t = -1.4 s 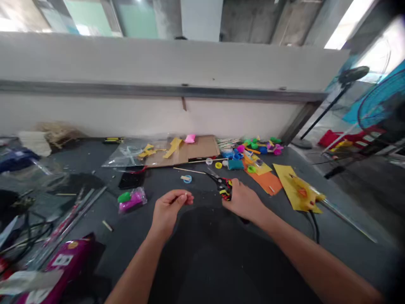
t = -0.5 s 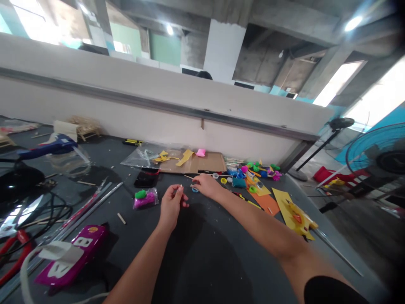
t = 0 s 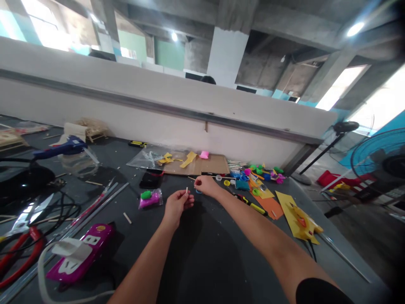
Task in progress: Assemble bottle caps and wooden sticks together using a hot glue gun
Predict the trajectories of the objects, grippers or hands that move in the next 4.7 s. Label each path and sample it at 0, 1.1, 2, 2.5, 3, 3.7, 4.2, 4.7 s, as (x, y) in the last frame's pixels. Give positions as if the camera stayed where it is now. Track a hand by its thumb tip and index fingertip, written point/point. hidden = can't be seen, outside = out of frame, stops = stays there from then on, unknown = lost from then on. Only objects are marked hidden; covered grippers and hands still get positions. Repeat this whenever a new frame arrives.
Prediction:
short wooden stick piece: (187, 191) hidden hidden hidden (189, 190) (193, 191) (197, 191) (197, 193)
left hand: (190, 193)/(190, 193) (192, 198)/(193, 195) (192, 192)/(191, 193) (198, 192)/(199, 196) (193, 192)/(192, 196) (197, 193)/(197, 197) (199, 194)/(200, 198) (201, 195)/(200, 198)
right hand: (196, 187)/(195, 187) (193, 194)/(191, 194) (192, 195)/(189, 196) (195, 190)/(195, 189) (196, 187)/(194, 184) (194, 190)/(195, 191) (195, 191)/(193, 191) (197, 187)/(193, 190)

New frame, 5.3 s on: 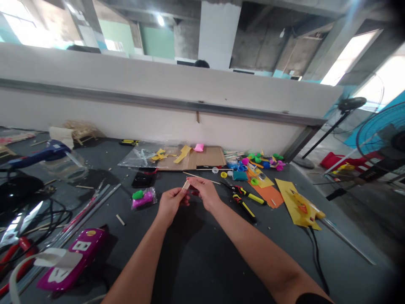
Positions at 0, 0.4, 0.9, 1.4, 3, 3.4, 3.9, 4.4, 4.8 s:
short wooden stick piece: (186, 185) (197, 180) (196, 182) (197, 182) (197, 175) stops
left hand: (189, 190)/(189, 192) (190, 189)/(191, 190) (190, 190)/(191, 191) (190, 190)/(191, 192) (188, 191)/(190, 196) (231, 191)/(232, 182) (224, 170)/(229, 168) (212, 178)/(226, 176) (202, 185)/(200, 173)
right hand: (190, 180)/(187, 179) (196, 175)/(195, 175) (195, 180)/(196, 180) (196, 179)/(197, 180) (222, 208)/(216, 209) (232, 189)/(216, 182) (232, 181)/(224, 165) (209, 195)/(204, 171) (192, 214)/(184, 189)

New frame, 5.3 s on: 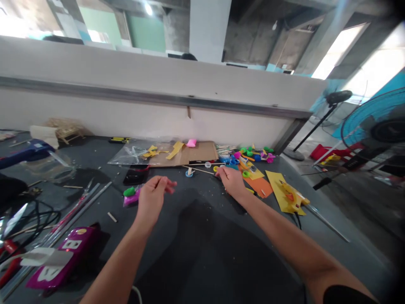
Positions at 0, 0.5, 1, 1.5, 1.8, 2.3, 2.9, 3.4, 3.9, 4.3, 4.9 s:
brown cardboard sheet: (194, 153) (194, 153) (194, 153) (194, 153) (191, 145) (191, 146) (190, 145) (191, 143) (190, 143) (188, 145) (181, 144)
left hand: (169, 180)/(173, 179) (178, 185)/(174, 175) (179, 185)/(176, 179) (179, 167)/(183, 164) (175, 168)/(181, 160) (174, 167)/(176, 154) (173, 167)/(176, 153) (172, 167)/(174, 151) (171, 167)/(173, 151) (177, 162)/(179, 159) (169, 148)/(169, 147)
right hand: (217, 170)/(213, 175) (202, 237)/(195, 208) (188, 217)/(188, 196) (217, 165)/(211, 161) (214, 153)/(210, 149) (199, 159)/(194, 156) (201, 157)/(197, 158) (202, 159)/(201, 160) (175, 158)/(180, 156) (196, 162)/(192, 157) (189, 147)/(187, 142)

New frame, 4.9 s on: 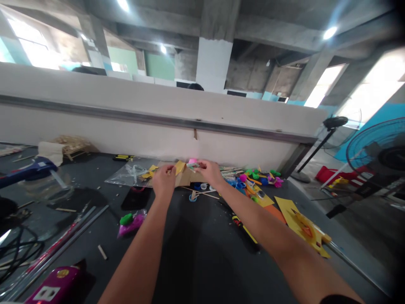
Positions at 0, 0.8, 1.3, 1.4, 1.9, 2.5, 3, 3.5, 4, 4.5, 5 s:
brown cardboard sheet: (191, 176) (191, 176) (191, 176) (191, 176) (201, 171) (198, 166) (197, 169) (198, 171) stops
clear plastic bag: (142, 173) (148, 171) (150, 169) (150, 168) (149, 172) (146, 168) (146, 168) (146, 173) (144, 172) (141, 173) (149, 172)
left hand: (175, 170)/(175, 168) (169, 170)/(171, 170) (170, 170)/(172, 169) (171, 170)/(172, 168) (179, 183)/(184, 170) (175, 175)/(179, 171) (176, 179)/(181, 175) (183, 176)/(178, 173) (168, 177)/(168, 175) (167, 178)/(167, 178) (167, 169)/(167, 172)
right hand: (195, 170)/(194, 165) (169, 164)/(170, 163) (179, 162)/(176, 160) (187, 161)/(184, 158) (223, 187)/(215, 187) (210, 183)/(210, 185) (206, 186)/(206, 187) (203, 184)/(205, 186) (195, 175)/(192, 168) (189, 172)/(190, 168) (174, 169)/(171, 166)

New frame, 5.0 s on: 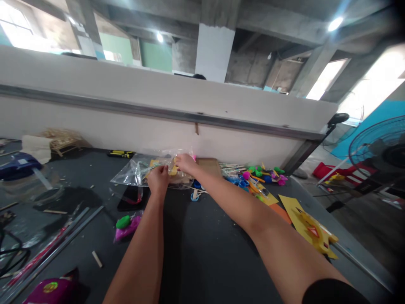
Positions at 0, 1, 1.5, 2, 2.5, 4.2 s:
long wooden skewer: (204, 191) (204, 191) (204, 191) (196, 188) (211, 179) hidden
left hand: (166, 166)/(167, 169) (178, 162)/(180, 157) (174, 158)/(178, 153) (173, 159)/(177, 155) (180, 160)/(184, 157) (196, 161)/(199, 157)
right hand: (175, 166)/(170, 163) (247, 196)/(244, 187) (243, 192)/(239, 184) (211, 191)/(211, 190) (229, 182)/(227, 181) unknown

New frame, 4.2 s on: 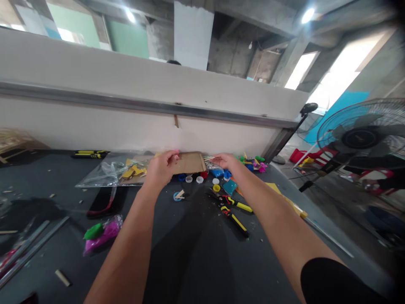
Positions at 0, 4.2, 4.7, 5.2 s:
yellow bottle cap: (216, 188) (216, 185) (205, 215) (205, 215)

